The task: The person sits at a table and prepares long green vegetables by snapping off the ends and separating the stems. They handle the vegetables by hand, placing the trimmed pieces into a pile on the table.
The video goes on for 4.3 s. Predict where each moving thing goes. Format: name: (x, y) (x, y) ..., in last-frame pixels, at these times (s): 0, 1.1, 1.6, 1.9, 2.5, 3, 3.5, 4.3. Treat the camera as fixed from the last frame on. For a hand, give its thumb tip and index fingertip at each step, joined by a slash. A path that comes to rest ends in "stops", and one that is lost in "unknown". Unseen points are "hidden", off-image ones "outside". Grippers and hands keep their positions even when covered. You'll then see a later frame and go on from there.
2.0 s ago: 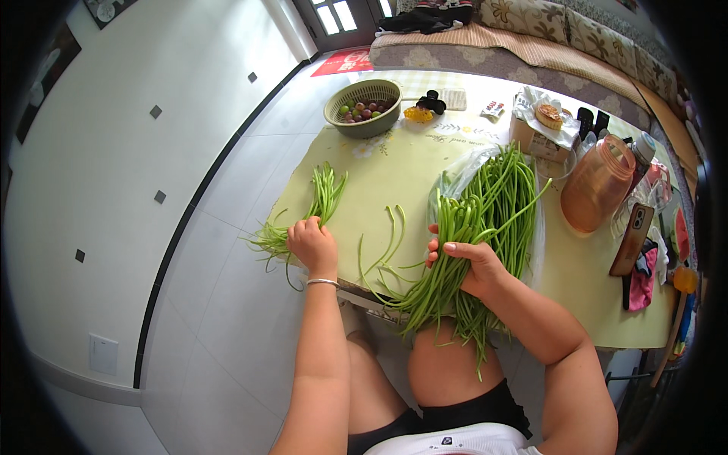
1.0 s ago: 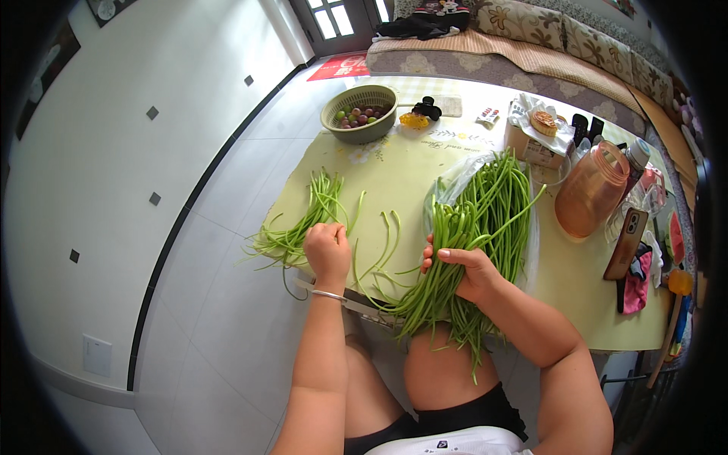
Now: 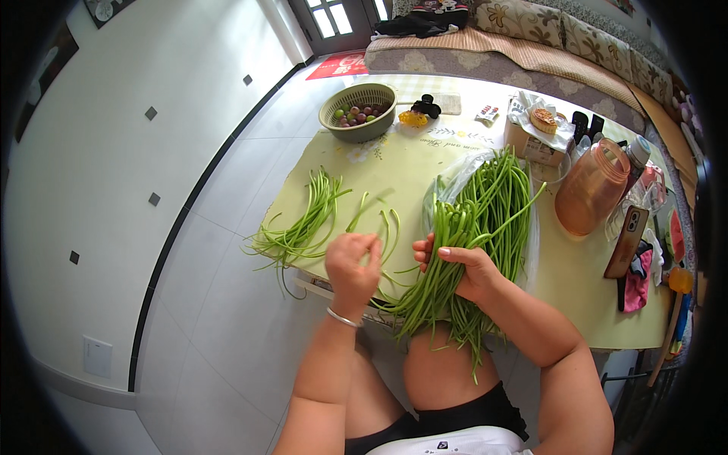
left hand: (377, 243)/(374, 240) (354, 234)/(353, 228) (404, 263)/(405, 247) (361, 247)/(353, 233) (363, 240)/(357, 240) (400, 271)/(400, 263) (397, 277)/(399, 267) (332, 246)/(331, 245)

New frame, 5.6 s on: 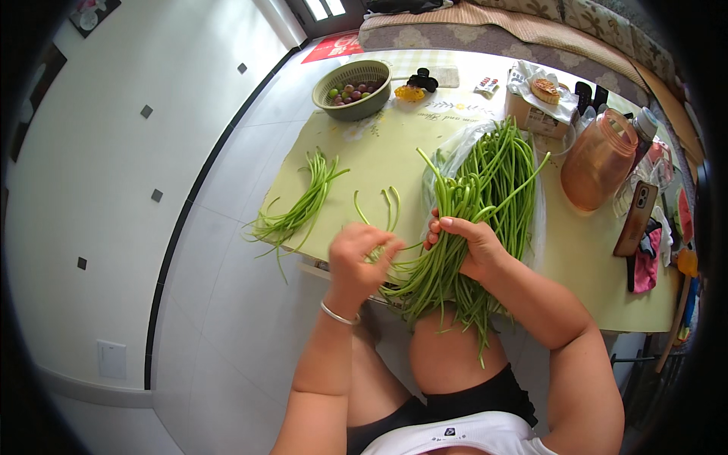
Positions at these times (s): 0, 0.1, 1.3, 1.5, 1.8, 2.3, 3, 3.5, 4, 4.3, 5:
left hand: (394, 242)/(387, 236) (374, 233)/(365, 231) (429, 229)/(429, 215) (433, 236)/(433, 221) (342, 207)/(326, 193) (312, 211)/(308, 206) (416, 228)/(407, 213) (308, 212)/(303, 203) (319, 211)/(315, 204) (335, 206)/(331, 196) (378, 222)/(369, 214)

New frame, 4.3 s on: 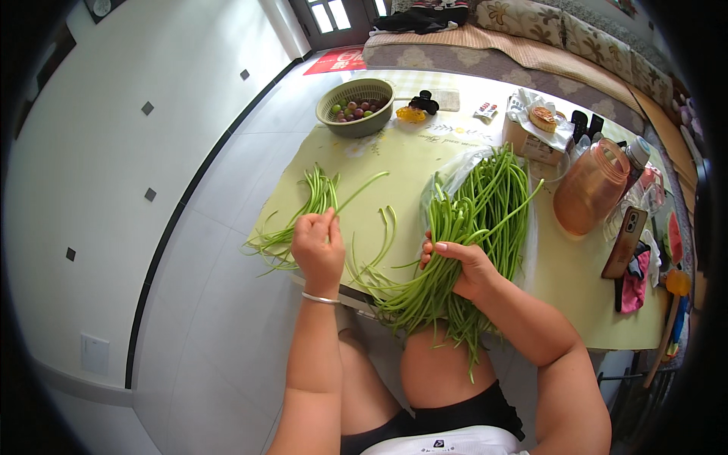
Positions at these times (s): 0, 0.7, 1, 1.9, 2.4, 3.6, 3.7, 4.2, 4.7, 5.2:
left hand: (335, 221)/(333, 212) (377, 240)/(369, 231) (333, 234)/(324, 233) (407, 273)/(401, 269) (316, 231)/(311, 228) (403, 284)/(402, 280) (405, 287)/(403, 283) (391, 266)/(393, 263) (396, 272)/(391, 271) (328, 228)/(317, 214)
right hand: (439, 244)/(427, 242) (440, 247)/(430, 241) (435, 248)/(426, 241) (436, 248)/(424, 239) (437, 249)/(426, 239) (445, 238)/(424, 228) (445, 240)/(423, 229) (443, 250)/(420, 226) (443, 246)/(424, 233) (441, 247)/(424, 236)

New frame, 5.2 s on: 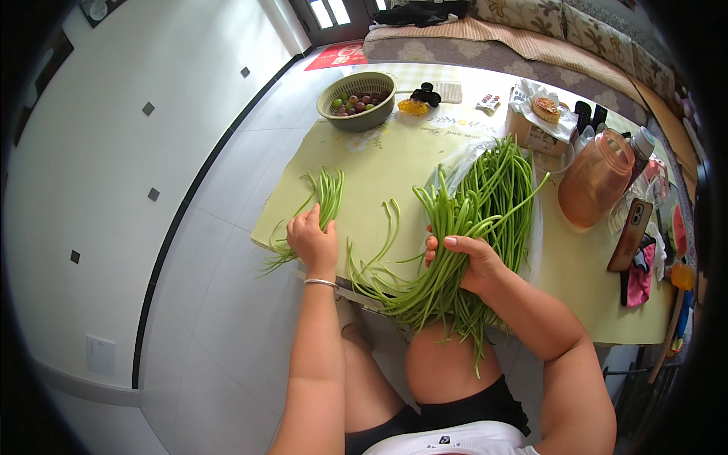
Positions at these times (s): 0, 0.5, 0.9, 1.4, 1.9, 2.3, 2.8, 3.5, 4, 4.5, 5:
thick bunch of green stems: (452, 255) (447, 255) (443, 247) (637, 181) (529, 228) (500, 233) (496, 242) hidden hidden hidden hidden
clear plastic bag of green stems: (496, 197) (496, 197) (496, 197) (496, 197) (496, 197) (483, 207) (484, 201) (471, 213) (474, 203) (471, 201) (471, 192)
left hand: (333, 222)/(322, 209) (400, 247)/(388, 238) (383, 246)/(368, 231) (377, 247)/(371, 237) (437, 230)/(432, 221) (448, 211)/(442, 211) (424, 189)/(428, 191) (434, 209)/(435, 209) (437, 240)/(409, 237) (430, 221)/(417, 215) (339, 219)/(321, 211)
right hand: (448, 240)/(429, 229) (447, 238)/(429, 230) (443, 222)/(424, 221) (641, 65)/(604, 74) (508, 184)/(513, 186) (463, 205)/(502, 165) (463, 224)/(483, 182) (461, 199)/(466, 171) (492, 165)/(511, 167) (510, 198)/(519, 190) (394, 264)/(386, 257)

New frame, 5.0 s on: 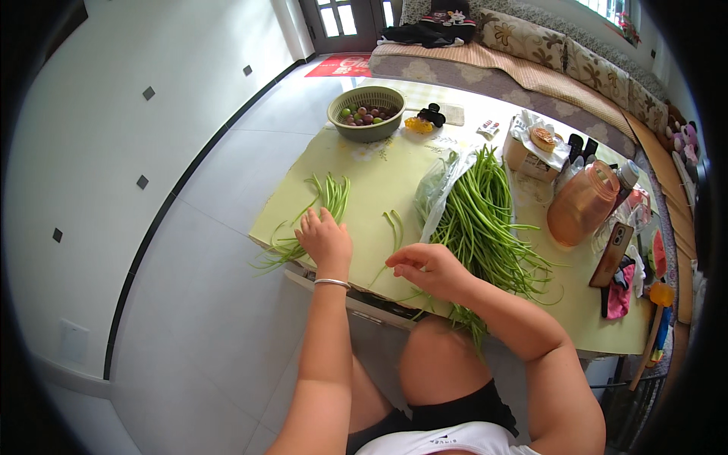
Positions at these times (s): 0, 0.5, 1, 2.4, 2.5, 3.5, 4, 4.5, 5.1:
small bundle of thin green stems: (321, 218) (334, 220) (352, 224) (346, 227) (346, 227) (352, 229) (353, 227) (348, 228) (327, 224)
left hand: (342, 224)/(325, 215) (349, 232)/(344, 224) (358, 233)/(353, 228) (350, 241)/(346, 238) (350, 240)/(347, 238) (359, 241)/(354, 239) (370, 241)/(366, 240) (357, 240)/(351, 234) (329, 231)/(326, 224)
right hand: (400, 268)/(392, 262) (401, 258)/(389, 252) (407, 254)/(393, 251) (423, 230)/(411, 238) (422, 230)/(409, 238) (416, 234)/(407, 239) (416, 232)/(400, 231) (417, 234)/(406, 239) (433, 230)/(420, 236)

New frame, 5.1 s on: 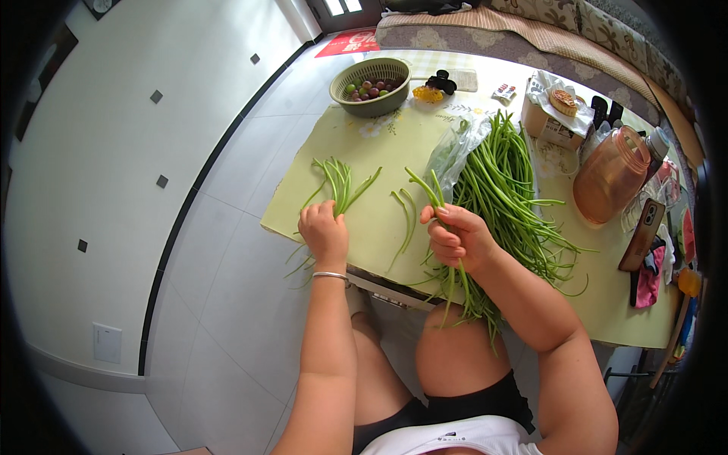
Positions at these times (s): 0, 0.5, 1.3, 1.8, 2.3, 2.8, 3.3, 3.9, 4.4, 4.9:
handful of a few green stems: (445, 222) (440, 226) (425, 230) (436, 225) (466, 196) (502, 159) hidden hidden hidden hidden
smartphone in brown case: (642, 234) (642, 234) (642, 234) (642, 234) (642, 234) (642, 234) (641, 235) (651, 261) (652, 269) (648, 247)
left hand: (338, 214)/(334, 207) (352, 215)/(351, 212) (344, 215)/(343, 216) (385, 208)/(383, 210) (436, 188)/(434, 186) (488, 232)/(490, 195) (482, 224)/(481, 196) (473, 221)/(468, 198) (471, 223)/(468, 203) (469, 222)/(466, 204)
right hand: (442, 209)/(427, 217) (434, 210)/(421, 216) (417, 213)/(405, 219) (428, 210)/(414, 217) (464, 187)/(447, 191) (493, 148)/(511, 128) (628, 220)/(669, 220) (642, 267)/(662, 233) (644, 279)/(663, 240) (635, 242)/(658, 228)

